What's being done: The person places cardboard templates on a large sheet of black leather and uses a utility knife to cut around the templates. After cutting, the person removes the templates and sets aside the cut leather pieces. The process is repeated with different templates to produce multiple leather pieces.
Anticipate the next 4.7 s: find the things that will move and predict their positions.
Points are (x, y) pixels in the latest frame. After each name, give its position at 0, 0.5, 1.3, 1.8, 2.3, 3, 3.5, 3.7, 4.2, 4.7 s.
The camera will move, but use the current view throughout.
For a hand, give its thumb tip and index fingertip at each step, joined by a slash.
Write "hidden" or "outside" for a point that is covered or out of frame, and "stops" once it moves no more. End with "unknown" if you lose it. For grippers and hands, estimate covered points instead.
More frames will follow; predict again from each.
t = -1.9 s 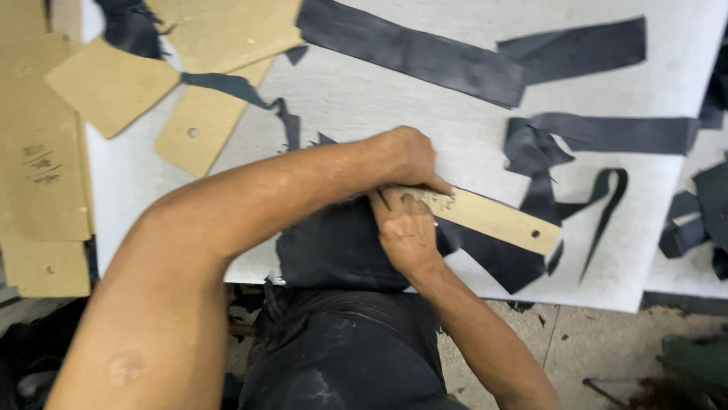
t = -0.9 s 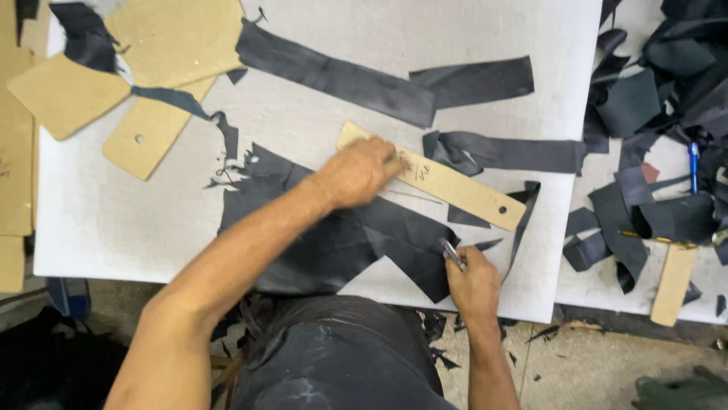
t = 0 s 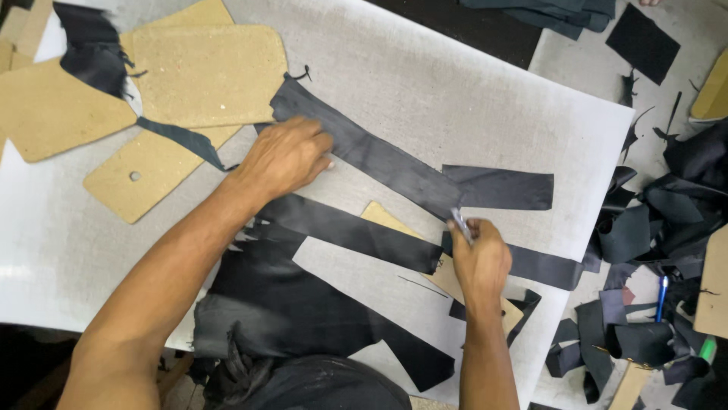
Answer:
metal utility knife: (461, 223) (473, 198) (418, 260) (500, 212) (634, 133) (406, 387) outside (726, 356) (662, 341) hidden
long narrow cardboard template: (444, 269) (444, 269) (444, 269) (444, 269) (444, 269) (505, 312) hidden hidden hidden hidden
stack of long black leather strips: (370, 154) (387, 164) (334, 229) (475, 113) hidden hidden hidden hidden hidden hidden
single long black leather strip: (353, 232) (353, 232) (420, 177) (466, 139) hidden hidden hidden hidden hidden hidden
wide curved cardboard template: (714, 285) (714, 285) (714, 285) (714, 285) (714, 285) (714, 285) (727, 283) outside (633, 270) hidden
left hand: (331, 162)/(322, 149) (361, 165)/(368, 145) (281, 213)/(271, 196) (350, 97)/(351, 77) (408, 169)/(428, 143) (419, 357)/(419, 345) (403, 287)/(405, 269) (420, 271)/(417, 253) (440, 253)/(426, 245) (435, 247)/(432, 244)
right hand: (450, 223)/(469, 226) (459, 198)/(470, 204) (416, 263)/(422, 255) (567, 135)/(586, 122) (584, 158)/(603, 136) (404, 375)/(406, 358) outside (704, 332)/(710, 323) (638, 305)/(639, 301) (644, 285)/(647, 280)

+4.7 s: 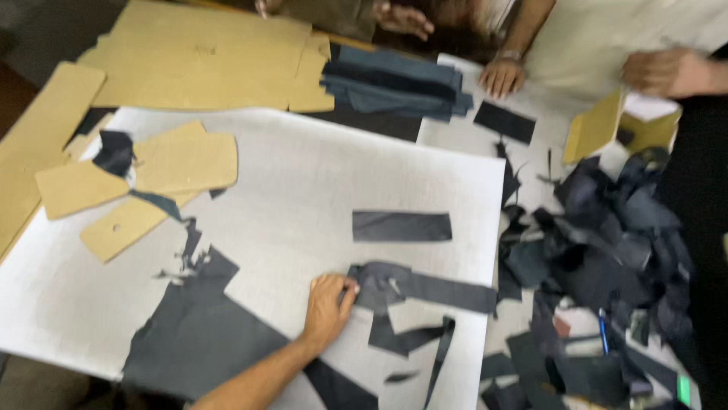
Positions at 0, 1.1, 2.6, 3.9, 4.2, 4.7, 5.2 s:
metal utility knife: hidden (474, 408) (414, 322) (285, 292) (273, 285) (296, 292) (293, 305)
irregular black leather offcut with pointed tail: (381, 286) (351, 300) (296, 212) (283, 237) stops
left hand: (357, 287)/(354, 285) (322, 262)/(322, 259) (306, 239)/(299, 241) (272, 306)/(265, 277) (269, 297)/(261, 275) (270, 289)/(263, 276) (267, 308)/(260, 285)
right hand: (606, 335)/(610, 331) outside/(470, 404) (405, 335)/(413, 326) (306, 300)/(293, 286) (294, 293)/(280, 280) (323, 305)/(305, 287) (316, 320)/(302, 301)

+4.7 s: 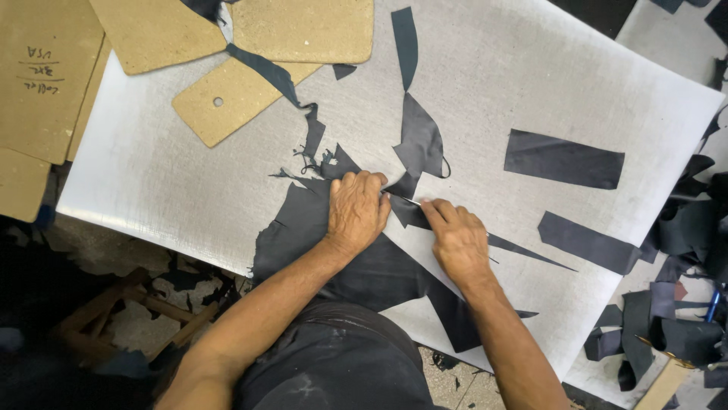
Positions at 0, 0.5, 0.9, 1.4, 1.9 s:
metal utility knife: (415, 203) (413, 218) (394, 209) (453, 234) (525, 260)
left hand: (388, 196)/(384, 180) (388, 219)/(384, 193) (393, 217)/(385, 193) (391, 218)/(382, 202) (390, 213)/(381, 195)
right hand: (446, 224)/(428, 201) (438, 239)/(426, 217) (418, 229)/(405, 205) (484, 256)/(465, 233) (546, 284)/(541, 264)

